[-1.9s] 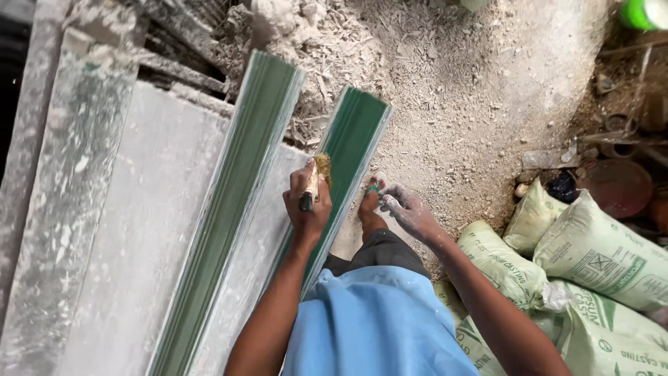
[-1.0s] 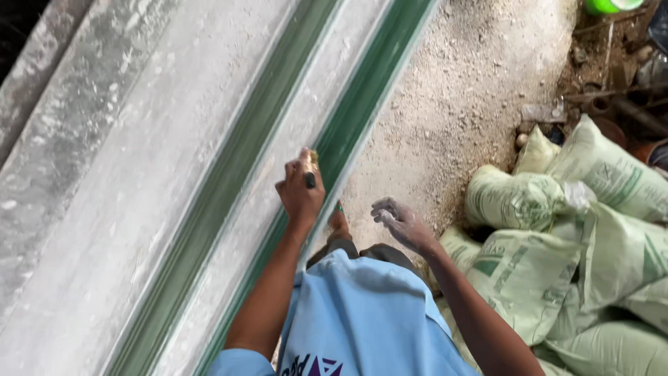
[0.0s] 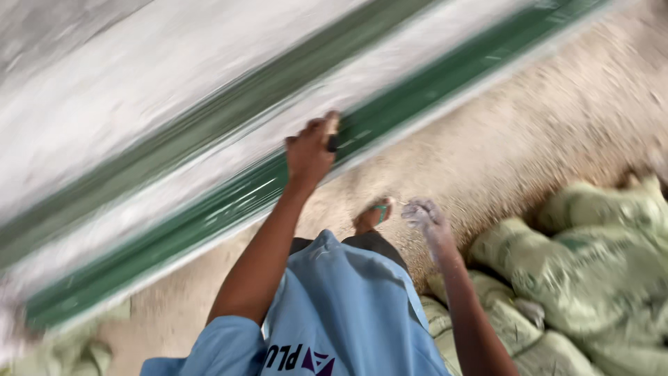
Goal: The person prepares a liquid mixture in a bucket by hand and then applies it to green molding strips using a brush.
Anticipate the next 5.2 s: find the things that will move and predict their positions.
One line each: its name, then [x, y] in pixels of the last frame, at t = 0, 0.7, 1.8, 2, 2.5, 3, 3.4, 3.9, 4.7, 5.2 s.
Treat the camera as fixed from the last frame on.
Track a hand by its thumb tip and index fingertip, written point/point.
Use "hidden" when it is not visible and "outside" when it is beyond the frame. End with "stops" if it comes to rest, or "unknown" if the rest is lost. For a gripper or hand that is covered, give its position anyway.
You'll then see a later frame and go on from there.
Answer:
wide paintbrush with black-tipped handle: [332, 129] [100, 282] [285, 172] [350, 137] [507, 61] outside outside outside outside outside
olive green molding strip: [214, 125] [214, 125] [214, 125] [214, 125] [214, 125] [214, 125] [214, 125] [214, 125] outside outside
left hand: [332, 143]/[338, 118] [91, 281]/[97, 263] [299, 171]/[282, 168] [359, 138]/[346, 129] [515, 58]/[504, 57] outside outside outside outside outside
right hand: [418, 217]/[411, 210] [221, 231]/[220, 228] [441, 201]/[432, 200] [549, 196]/[537, 193] outside/[652, 123] outside outside outside outside outside

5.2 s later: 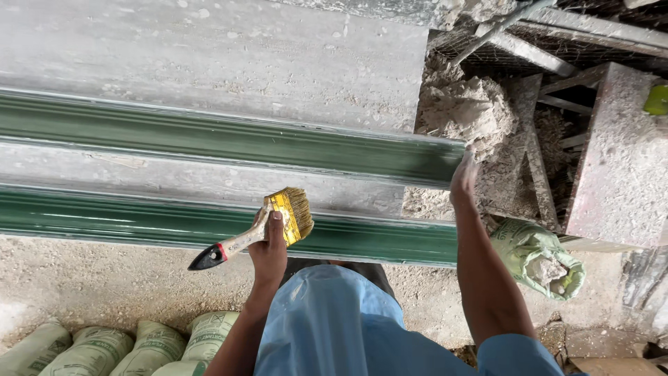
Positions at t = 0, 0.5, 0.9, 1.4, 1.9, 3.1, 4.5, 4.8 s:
wide paintbrush with black-tipped handle: [261, 228] [284, 216] [278, 235] [279, 240] [280, 258] outside outside outside
dark green molding strip: [209, 225] [209, 225] [231, 226] [215, 221] [217, 210] outside stops
olive green molding strip: [230, 139] outside stops
left hand: [278, 217]/[270, 214] [305, 207]/[300, 203] [303, 234]/[285, 225] [303, 238]/[289, 223] [304, 256]/[290, 243] outside outside outside
right hand: [469, 154]/[463, 150] [484, 161]/[463, 159] [472, 222]/[446, 217] [457, 213]/[438, 212] [455, 203]/[436, 202] [23, 262]/[21, 244] outside outside

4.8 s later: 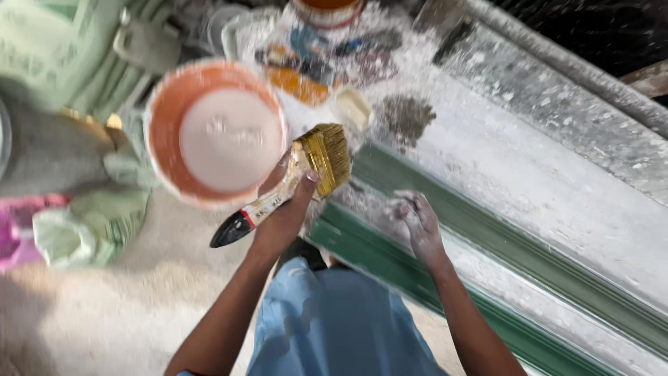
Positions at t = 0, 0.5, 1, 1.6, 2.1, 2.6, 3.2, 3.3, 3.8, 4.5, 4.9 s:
wide paintbrush with black-tipped handle: [290, 180] outside outside [382, 46] [370, 191] [384, 217] [558, 299] [601, 323] outside outside outside
left hand: [320, 180]/[293, 169] outside outside [390, 69]/[386, 76] [359, 198]/[362, 192] [373, 214]/[390, 210] [547, 302]/[554, 294] [593, 324]/[596, 316] outside outside outside
right hand: [407, 210]/[398, 200] [386, 212]/[383, 205] [371, 214]/[373, 206] [383, 244]/[381, 238] [387, 288]/[389, 280] [399, 288]/[398, 277] outside outside outside outside outside

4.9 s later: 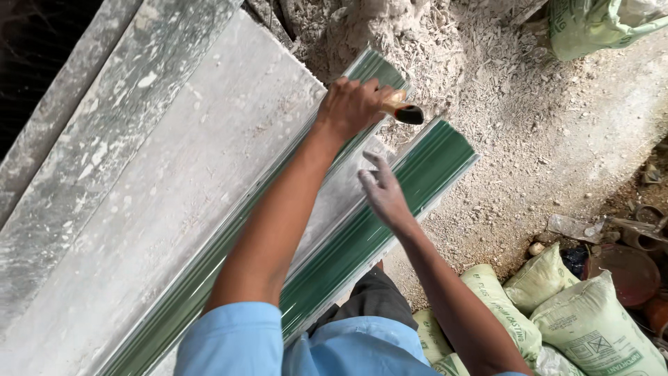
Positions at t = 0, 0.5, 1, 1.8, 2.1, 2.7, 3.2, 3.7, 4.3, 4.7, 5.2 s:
wide paintbrush with black-tipped handle: [392, 106] [377, 33] [281, 180] [114, 375] outside outside outside outside outside [130, 366] [232, 267]
left hand: [383, 118]/[384, 102] [389, 41]/[387, 6] [285, 193]/[282, 171] outside/[113, 373] outside outside outside outside outside [141, 372]/[140, 369] [242, 274]/[235, 273]
right hand: [359, 179]/[364, 158] [336, 186]/[355, 156] [338, 209]/[351, 179] outside outside outside outside outside outside outside [341, 286]/[330, 271]

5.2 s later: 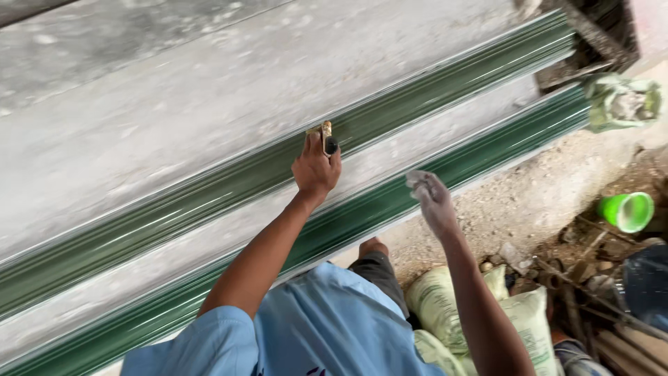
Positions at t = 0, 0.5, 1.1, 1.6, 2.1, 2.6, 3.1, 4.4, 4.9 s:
wide paintbrush with black-tipped handle: [328, 139] [494, 66] [479, 144] outside outside outside outside outside outside
left hand: [336, 149]/[326, 147] [502, 81]/[492, 67] [509, 136]/[492, 125] outside/[307, 372] outside outside outside outside outside
right hand: [420, 193]/[414, 178] [585, 41]/[579, 32] [564, 92]/[566, 78] [311, 263]/[298, 253] outside outside outside outside outside

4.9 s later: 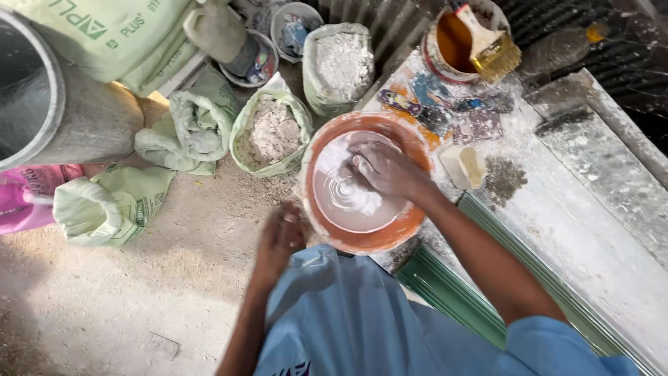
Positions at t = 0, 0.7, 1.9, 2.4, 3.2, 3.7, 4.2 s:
left hand: [297, 224]/[303, 209] [315, 223]/[304, 198] [314, 227]/[304, 196] [316, 225]/[306, 196] [316, 224]/[305, 195] stops
right hand: [359, 167]/[359, 161] [344, 159]/[347, 160] [352, 211]/[354, 198] [353, 194]/[361, 168] [373, 164]/[366, 169] [344, 192]/[354, 188] [351, 207]/[353, 202]

